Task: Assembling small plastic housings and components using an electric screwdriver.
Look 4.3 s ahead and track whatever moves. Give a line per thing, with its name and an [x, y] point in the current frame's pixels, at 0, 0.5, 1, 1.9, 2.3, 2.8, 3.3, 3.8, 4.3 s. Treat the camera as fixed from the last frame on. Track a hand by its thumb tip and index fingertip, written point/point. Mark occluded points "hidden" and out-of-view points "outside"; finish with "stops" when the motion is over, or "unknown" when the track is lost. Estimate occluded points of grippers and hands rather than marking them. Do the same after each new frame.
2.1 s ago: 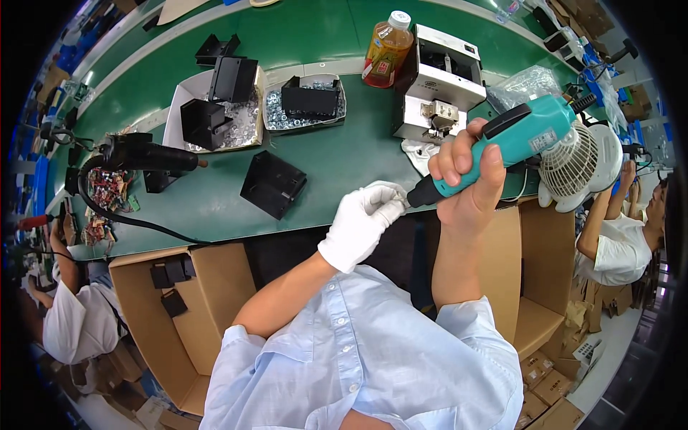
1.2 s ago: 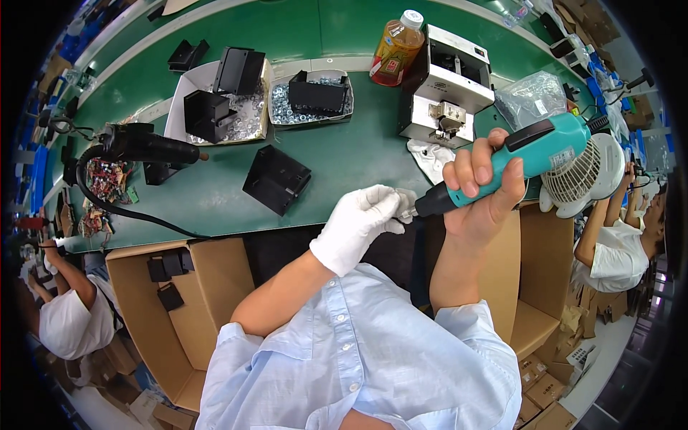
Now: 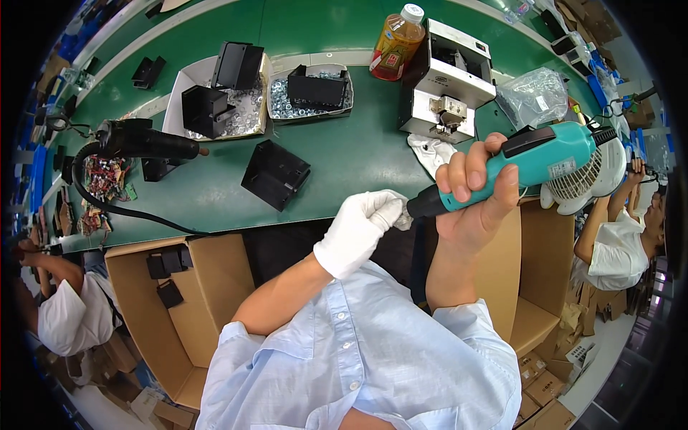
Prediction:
teal electric screwdriver: [518, 164] [517, 168] [516, 166] [528, 173] [500, 103] stops
black plastic housing with bracket: [275, 174] [275, 174] [275, 174] [277, 170] [324, 186] [357, 188] [355, 177] [348, 177] [357, 174]
left hand: [398, 206]/[409, 221] [397, 195]/[404, 212] [399, 209]/[408, 219] [319, 201]/[293, 170] [333, 218]/[323, 179] [342, 220]/[348, 186] [357, 199]/[337, 169] [348, 204]/[338, 176] [354, 193]/[334, 155]

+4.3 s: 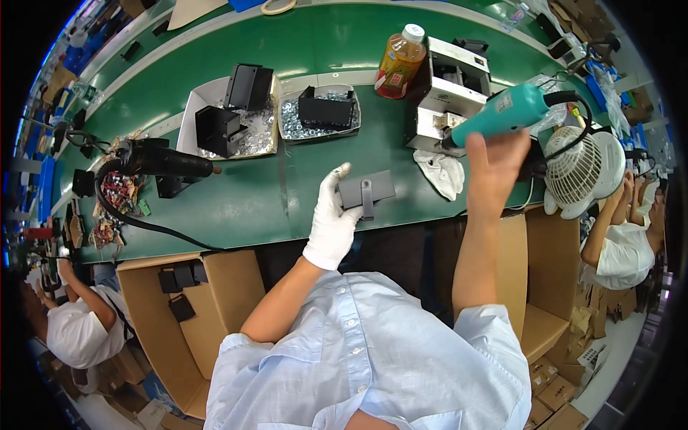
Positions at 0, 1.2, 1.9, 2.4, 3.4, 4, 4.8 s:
teal electric screwdriver: [499, 116] [527, 145] [463, 146] [455, 137] [520, 118] stops
black plastic housing with bracket: [367, 191] [377, 184] [370, 188] [368, 188] [347, 191] [285, 123] [272, 21]
black plastic housing with bracket: [471, 48] [471, 48] [471, 48] [471, 48] [471, 48] [471, 48] [267, 41]
left hand: [364, 209]/[345, 173] [373, 206]/[363, 168] [377, 209]/[364, 170] [380, 208]/[366, 168] [349, 214]/[321, 178] [274, 206]/[249, 175] [283, 212]/[262, 191]
right hand: [479, 140]/[510, 122] [516, 122]/[518, 108] [414, 138]/[419, 105] [403, 133]/[411, 108] [356, 244]/[416, 156] [329, 128]/[324, 93] [286, 41]/[282, 30]

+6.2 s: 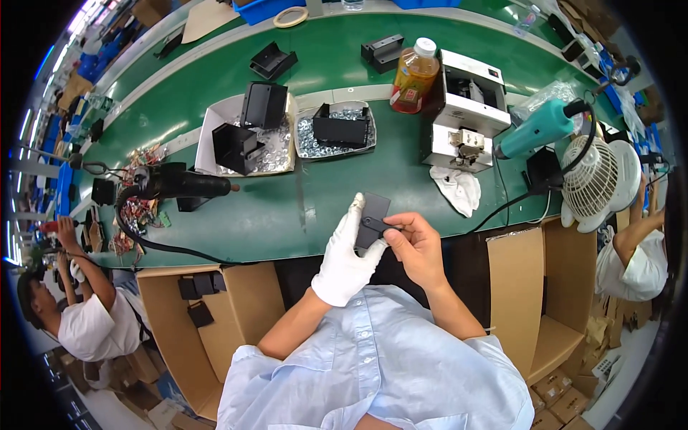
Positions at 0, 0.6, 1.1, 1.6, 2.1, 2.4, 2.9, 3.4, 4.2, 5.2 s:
teal electric screwdriver: [534, 131] [534, 131] [540, 131] [539, 142] [535, 154] [517, 176] [485, 173] [474, 175] [538, 133] [538, 133]
black plastic housing with bracket: [372, 220] [372, 219] [380, 219] [386, 214] [395, 212] [402, 212] [401, 212] [401, 213] [381, 214] [221, 88]
left hand: [378, 242]/[357, 196] [385, 240]/[366, 197] [377, 238]/[376, 197] [385, 230]/[369, 193] [395, 229]/[382, 192] [401, 229]/[389, 193] [403, 229]/[391, 193] [401, 230]/[392, 193] [384, 232]/[362, 191] [132, 219]/[117, 207]
right hand: [386, 234]/[385, 221] [385, 233]/[386, 227] [507, 135]/[539, 125] [510, 123]/[519, 113] [506, 136]/[517, 127] [484, 158]/[496, 134] [443, 169]/[457, 141] [412, 181]/[431, 152] [377, 262]/[407, 182] [334, 65]/[337, 44]

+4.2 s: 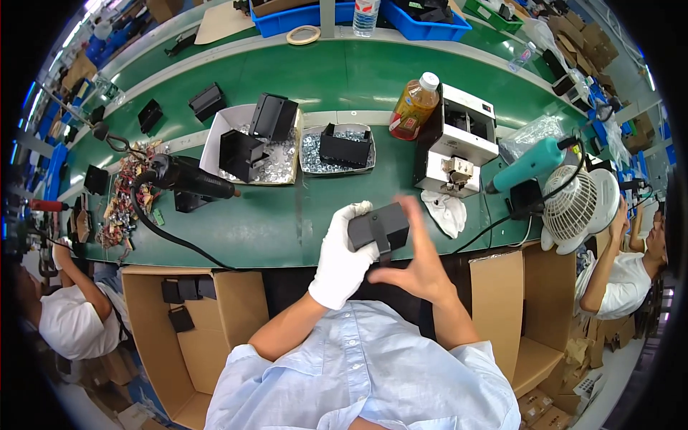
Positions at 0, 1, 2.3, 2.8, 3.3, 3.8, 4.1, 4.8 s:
black plastic housing with bracket: [378, 228] [248, 92] stops
black plastic housing with bracket: [208, 101] [208, 101] [123, 207] [347, 220] [375, 228] [379, 235] [372, 238] [379, 232]
left hand: [379, 245]/[360, 207] [131, 208]/[117, 193] [123, 234]/[112, 232] [359, 269]/[369, 247] [379, 246]/[370, 213] [379, 253]/[373, 223] [379, 248]/[372, 218] [380, 242]/[365, 212]
right hand: [371, 273]/[404, 200] [343, 87]/[348, 67] [366, 270]/[355, 252] [364, 259]/[364, 242] [392, 254]/[388, 248] [399, 247]/[398, 239] [477, 193]/[523, 181] [483, 153]/[495, 143]

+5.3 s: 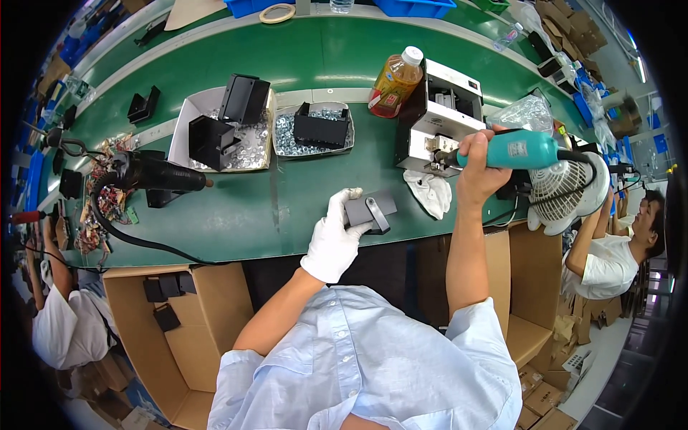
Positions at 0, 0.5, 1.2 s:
teal electric screwdriver: [505, 152] [509, 158] [460, 168]
right hand: [481, 136]/[496, 126] [482, 144]/[497, 128] [414, 162]/[434, 127]

